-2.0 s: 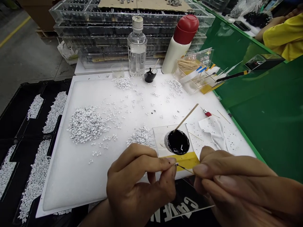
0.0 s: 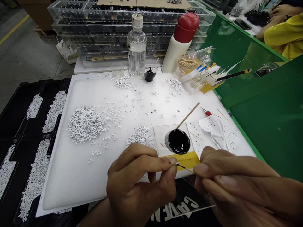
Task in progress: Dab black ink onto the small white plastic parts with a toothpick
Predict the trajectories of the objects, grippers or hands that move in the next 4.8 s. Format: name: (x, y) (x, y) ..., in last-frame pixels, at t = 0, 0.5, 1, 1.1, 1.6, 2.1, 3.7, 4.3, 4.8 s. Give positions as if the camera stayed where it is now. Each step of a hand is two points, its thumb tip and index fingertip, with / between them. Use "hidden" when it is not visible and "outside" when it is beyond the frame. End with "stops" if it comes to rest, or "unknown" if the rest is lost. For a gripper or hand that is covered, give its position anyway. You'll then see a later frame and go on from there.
ink-tipped wooden toothpick: (227, 187) (237, 191) (231, 166) (228, 163) (226, 161) (230, 187) hidden hidden hidden
plain wooden toothpick: (197, 137) (197, 137) (197, 137) (197, 137) (197, 137) (197, 137) hidden (197, 135) (218, 135)
right hand: (194, 189)/(218, 186) (197, 183)/(237, 180) (194, 162)/(205, 158) (193, 159)/(201, 152) (192, 156)/(200, 152) (187, 182)/(203, 185) (193, 141)/(193, 140) (196, 136)/(196, 131) (210, 138)/(210, 134)

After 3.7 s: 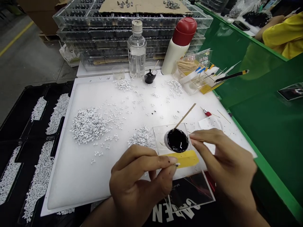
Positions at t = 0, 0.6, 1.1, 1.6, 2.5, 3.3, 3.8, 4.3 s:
plain wooden toothpick: hidden (197, 135) (216, 134) (209, 144) (189, 173) (192, 175) (189, 171) (190, 171)
left hand: (165, 157)/(173, 164) (163, 155)/(172, 165) (162, 157)/(171, 165) (162, 156)/(169, 164) stops
right hand: (192, 140)/(191, 140) (195, 136)/(195, 131) (208, 137)/(208, 133) unknown

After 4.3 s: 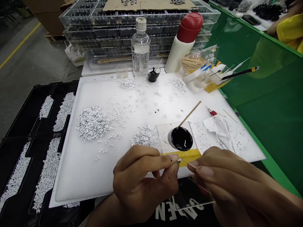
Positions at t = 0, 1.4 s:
small white plastic part: (179, 161) (179, 171)
left hand: (165, 153)/(171, 163) (166, 166)/(170, 167)

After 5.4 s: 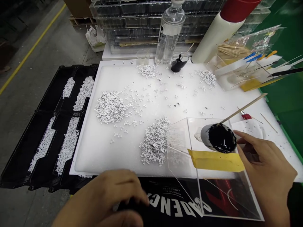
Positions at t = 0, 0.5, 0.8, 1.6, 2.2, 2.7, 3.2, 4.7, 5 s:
small white plastic part: hidden hidden (140, 145) (154, 147) (158, 154) (159, 154) (154, 152) hidden (226, 168)
left hand: (148, 207)/(148, 196) (141, 146)/(142, 146) (140, 150)/(136, 146) (156, 146)/(148, 151) (164, 155)/(149, 158) (161, 156)/(151, 159) (159, 150)/(151, 147) (190, 173)/(207, 171) (205, 157)/(223, 160)
right hand: (231, 140)/(232, 130) (231, 139)/(233, 133) (240, 145)/(241, 141) (216, 137)/(216, 136) (216, 142)/(216, 139) (216, 143)/(215, 140) (216, 143)/(212, 140) (274, 147)/(300, 149) unknown

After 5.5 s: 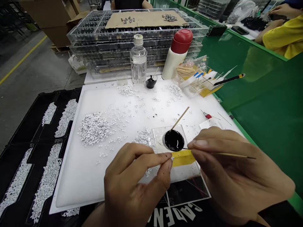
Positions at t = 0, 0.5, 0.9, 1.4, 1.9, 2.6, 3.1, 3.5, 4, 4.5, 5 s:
ink-tipped wooden toothpick: (216, 148) (207, 147) (207, 148) (204, 148) (221, 164) (216, 166) (210, 164) (216, 168) (207, 147) stops

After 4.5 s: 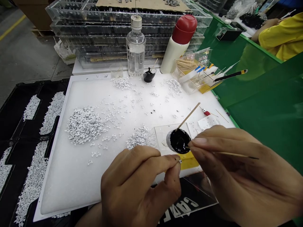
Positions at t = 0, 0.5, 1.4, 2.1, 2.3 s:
ink-tipped wooden toothpick: (223, 153) (225, 154) (237, 174) (234, 176) (235, 177)
right hand: (188, 148)/(195, 144) (190, 146)/(195, 147) (188, 171)/(211, 167) (191, 165)/(212, 170) (190, 164)/(207, 167)

